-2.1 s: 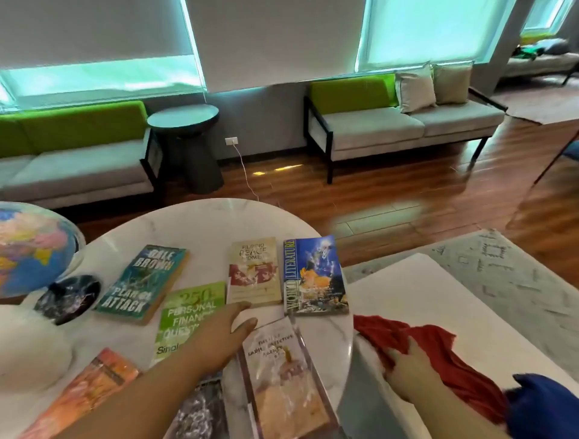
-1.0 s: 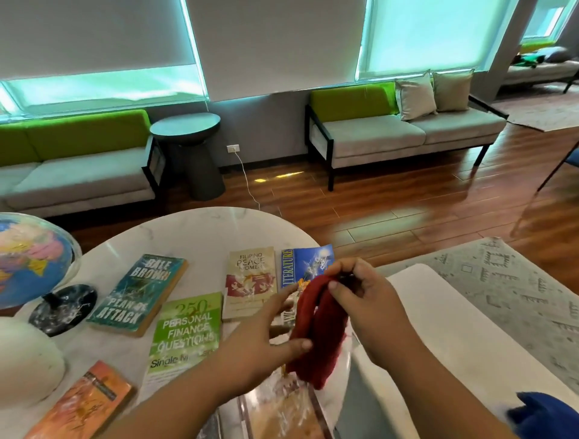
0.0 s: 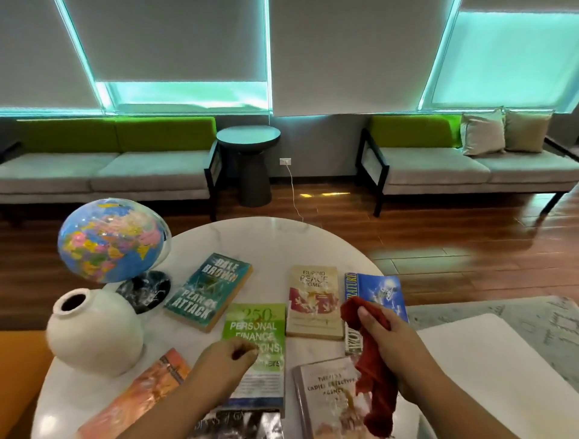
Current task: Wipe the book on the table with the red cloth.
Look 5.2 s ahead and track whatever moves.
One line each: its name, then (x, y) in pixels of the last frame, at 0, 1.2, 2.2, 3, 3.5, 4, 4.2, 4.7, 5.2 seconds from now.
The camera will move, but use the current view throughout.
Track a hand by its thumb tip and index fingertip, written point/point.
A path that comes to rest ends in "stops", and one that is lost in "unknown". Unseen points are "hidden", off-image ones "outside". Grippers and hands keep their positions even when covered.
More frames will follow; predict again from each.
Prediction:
red cloth: (374, 364) (325, 331) (340, 339) (323, 337) (316, 334) (312, 338) (308, 343) (334, 341) (348, 335)
left hand: (259, 350)/(261, 351) (291, 340)/(294, 315) (292, 341)/(294, 315) (289, 340)/(295, 316) (290, 338)/(294, 316) (286, 338)/(293, 318) (287, 340)/(294, 319) (287, 339)/(293, 319) (286, 338)/(295, 312)
right hand: (357, 309)/(355, 309) (325, 322)/(323, 321) (336, 322)/(331, 307) (316, 324)/(312, 312) (312, 325)/(306, 306) (308, 322)/(298, 315) (306, 327)/(291, 316) (329, 325)/(323, 305) (337, 314)/(329, 298)

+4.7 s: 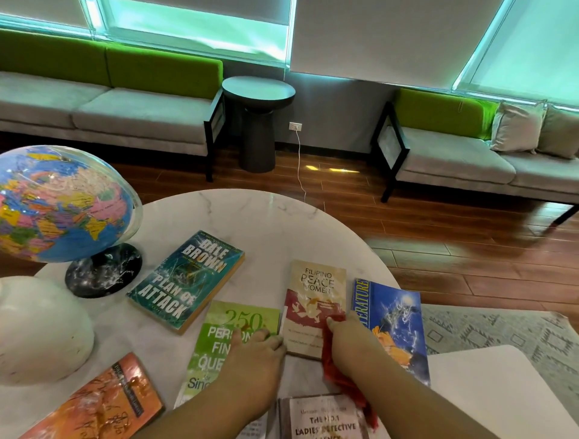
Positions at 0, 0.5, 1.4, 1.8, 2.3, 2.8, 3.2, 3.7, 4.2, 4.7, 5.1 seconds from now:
red cloth: (337, 371) (354, 364) (346, 344) (336, 349) (332, 352) (312, 357) (323, 341) (312, 343) (331, 350) (349, 336) (337, 328)
left hand: (280, 366)/(289, 337) (278, 363)/(293, 328) (285, 359)/(293, 331) (282, 356)/(293, 328) (282, 358)/(293, 330) (285, 359)/(294, 331) (282, 359)/(294, 331) (279, 361)/(293, 331) (280, 356)/(291, 329) (275, 335)/(292, 304) (272, 338)/(292, 305)
right hand: (334, 351)/(327, 320) (344, 336)/(335, 310) (337, 309)/(325, 298) (327, 315)/(318, 296) (320, 321)/(307, 304) (303, 325)/(294, 314) (310, 313)/(298, 298) (303, 313)/(286, 300) (329, 315)/(324, 309) (338, 304)/(328, 283) (333, 297)/(325, 279)

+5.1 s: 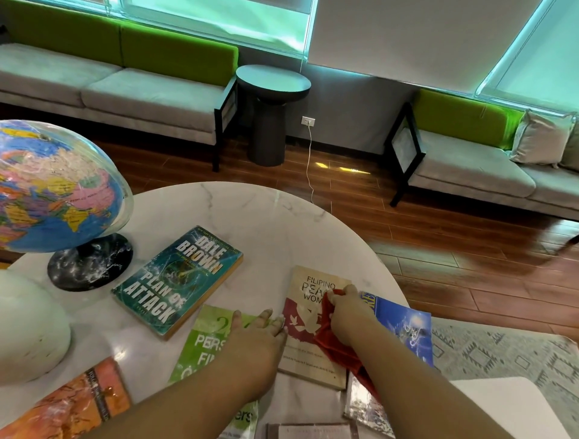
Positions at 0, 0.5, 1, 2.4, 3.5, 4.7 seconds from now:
red cloth: (337, 347) (343, 334) (332, 335) (307, 337) (310, 341) (300, 295)
right hand: (336, 312)/(327, 290) (340, 295)/(338, 280) (322, 296)/(317, 278) (306, 306)/(294, 289) (307, 310)/(294, 300) (306, 288)/(289, 268)

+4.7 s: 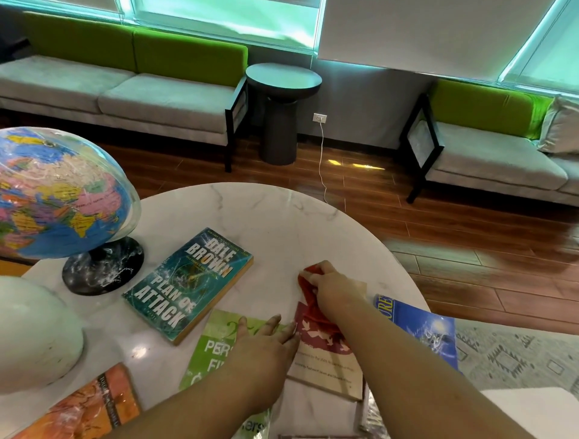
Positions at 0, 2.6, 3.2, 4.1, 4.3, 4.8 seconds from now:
red cloth: (313, 299) (348, 398) (357, 401) (299, 340) (318, 304) (282, 329)
beige Filipino Peace Women book: (326, 337) (337, 335) (342, 334) (291, 365) (287, 372) (296, 411)
left hand: (280, 357)/(303, 324) (314, 321)/(309, 326) (314, 320)/(316, 312) (260, 339)/(272, 314) (259, 340)/(271, 313) (259, 342)/(275, 321)
right hand: (319, 291)/(301, 270) (357, 381)/(346, 356) (360, 377)/(344, 348) (301, 343)/(273, 305) (319, 302)/(298, 261) (283, 331)/(249, 295)

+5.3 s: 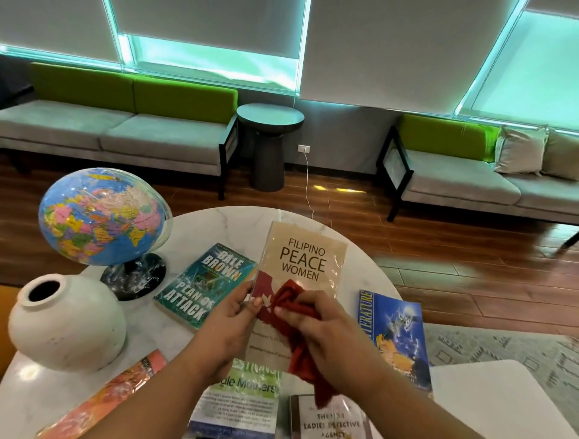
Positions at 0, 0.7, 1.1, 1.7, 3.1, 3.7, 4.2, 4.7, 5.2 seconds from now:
red cloth: (299, 339) (327, 283) (332, 278) (342, 337) (326, 327) (329, 335) (326, 356) (326, 345) (296, 346)
beige Filipino Peace Women book: (295, 291) (301, 303) (295, 294) (268, 264) (295, 267) stops
green Personal Finance Questions book: (242, 387) (242, 387) (242, 387) (242, 387) (242, 387) (245, 364) (249, 372) (263, 358) (265, 361)
left hand: (262, 300)/(272, 282) (272, 299)/(282, 282) (264, 292)/(272, 277) (238, 270)/(250, 260) (276, 283)/(283, 283) (215, 342)/(214, 321) (225, 415)/(221, 341) (236, 407)/(228, 336) (228, 404)/(228, 351)
right hand: (293, 331)/(272, 304) (322, 278)/(311, 247) (327, 284)/(313, 259) (340, 288)/(330, 297) (313, 293)/(309, 281) (322, 291)/(320, 301) (316, 309)/(317, 315) (313, 309)/(318, 298) (297, 358)/(285, 341)

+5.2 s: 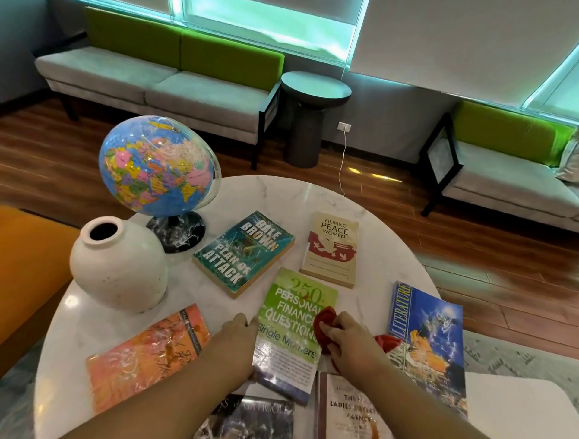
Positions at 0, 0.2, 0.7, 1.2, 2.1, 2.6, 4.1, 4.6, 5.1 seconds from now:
red cloth: (327, 326) (323, 324) (327, 325) (328, 336) (314, 339) (314, 334) (283, 351) (301, 346) (294, 370)
right hand: (329, 338)/(317, 319) (325, 335)/(313, 312) (323, 336)/(320, 328) (330, 340)/(321, 328) (314, 348)/(311, 342) (308, 347)/(307, 333) (284, 363)/(279, 348) (300, 363)/(296, 347) (303, 384)/(279, 381)

